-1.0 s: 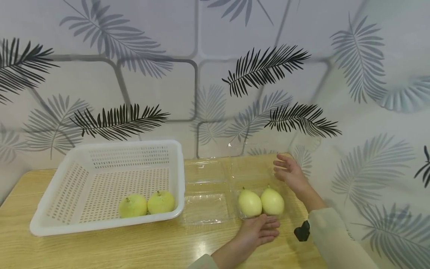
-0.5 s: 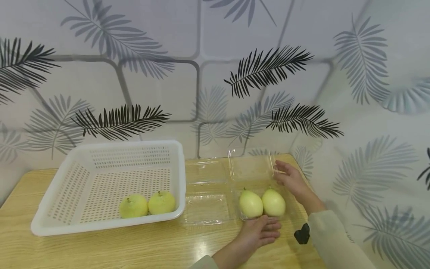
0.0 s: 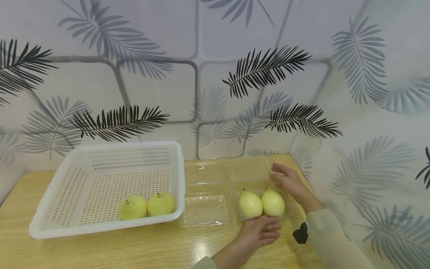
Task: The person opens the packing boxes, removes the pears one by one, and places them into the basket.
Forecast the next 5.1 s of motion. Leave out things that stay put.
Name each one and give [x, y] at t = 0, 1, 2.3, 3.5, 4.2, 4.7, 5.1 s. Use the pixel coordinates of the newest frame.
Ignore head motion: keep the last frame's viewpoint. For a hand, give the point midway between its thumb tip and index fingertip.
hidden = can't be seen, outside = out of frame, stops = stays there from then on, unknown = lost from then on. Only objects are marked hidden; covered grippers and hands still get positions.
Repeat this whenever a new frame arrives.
yellow-green pear: [250, 205] [250, 205] [252, 205] [252, 203] [252, 201] [252, 200] [254, 195]
left hand: [269, 212] [269, 213] [260, 197] [257, 196] [259, 199] [260, 199] [261, 193]
right hand: [269, 166] [269, 166] [272, 191] stops

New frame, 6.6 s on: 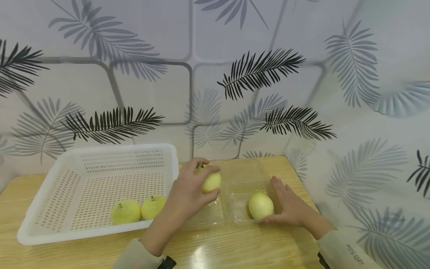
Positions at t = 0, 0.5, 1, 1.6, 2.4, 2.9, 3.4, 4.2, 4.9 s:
yellow-green pear: [209, 179] [193, 177] [182, 176] [164, 174] [158, 174] [158, 177] [158, 183] stops
left hand: [220, 177] [205, 174] [194, 173] [178, 168] [171, 169] [172, 171] [171, 175] [170, 175] [181, 165]

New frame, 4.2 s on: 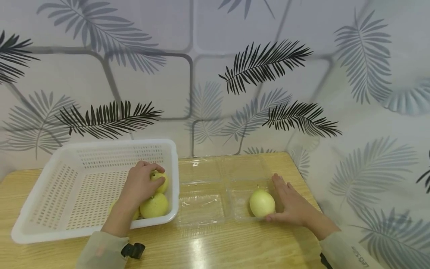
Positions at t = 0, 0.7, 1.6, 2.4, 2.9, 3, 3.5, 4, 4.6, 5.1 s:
yellow-green pear: [262, 203] [262, 203] [262, 203] [263, 203] [263, 203] [264, 203] [263, 202] [262, 200] [263, 192] [256, 191]
left hand: [169, 172] [181, 162] [249, 192] [265, 196] [268, 190] [269, 190] [271, 192] [269, 196] [270, 191] [263, 191]

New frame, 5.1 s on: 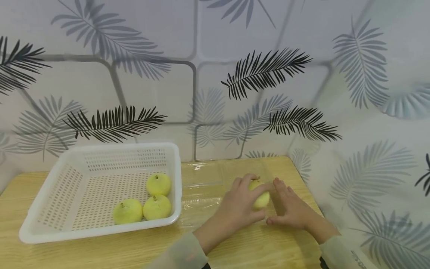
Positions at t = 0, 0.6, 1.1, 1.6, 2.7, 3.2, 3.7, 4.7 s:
yellow-green pear: [257, 194] [236, 191] [222, 182] [207, 173] [155, 169] [142, 169] [135, 174] [129, 179]
left hand: [265, 194] [244, 190] [230, 181] [216, 171] [171, 166] [157, 166] [150, 169] [144, 172]

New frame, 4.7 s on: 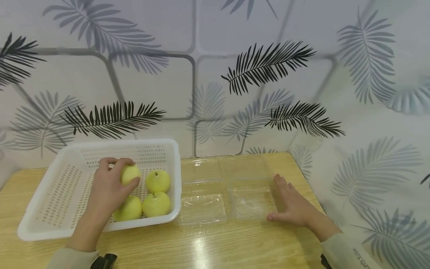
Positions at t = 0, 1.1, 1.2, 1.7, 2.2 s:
yellow-green pear: [128, 176] [131, 182] [133, 184] [134, 184] [130, 185]
left hand: [143, 169] [147, 176] [147, 176] [147, 175] [128, 162]

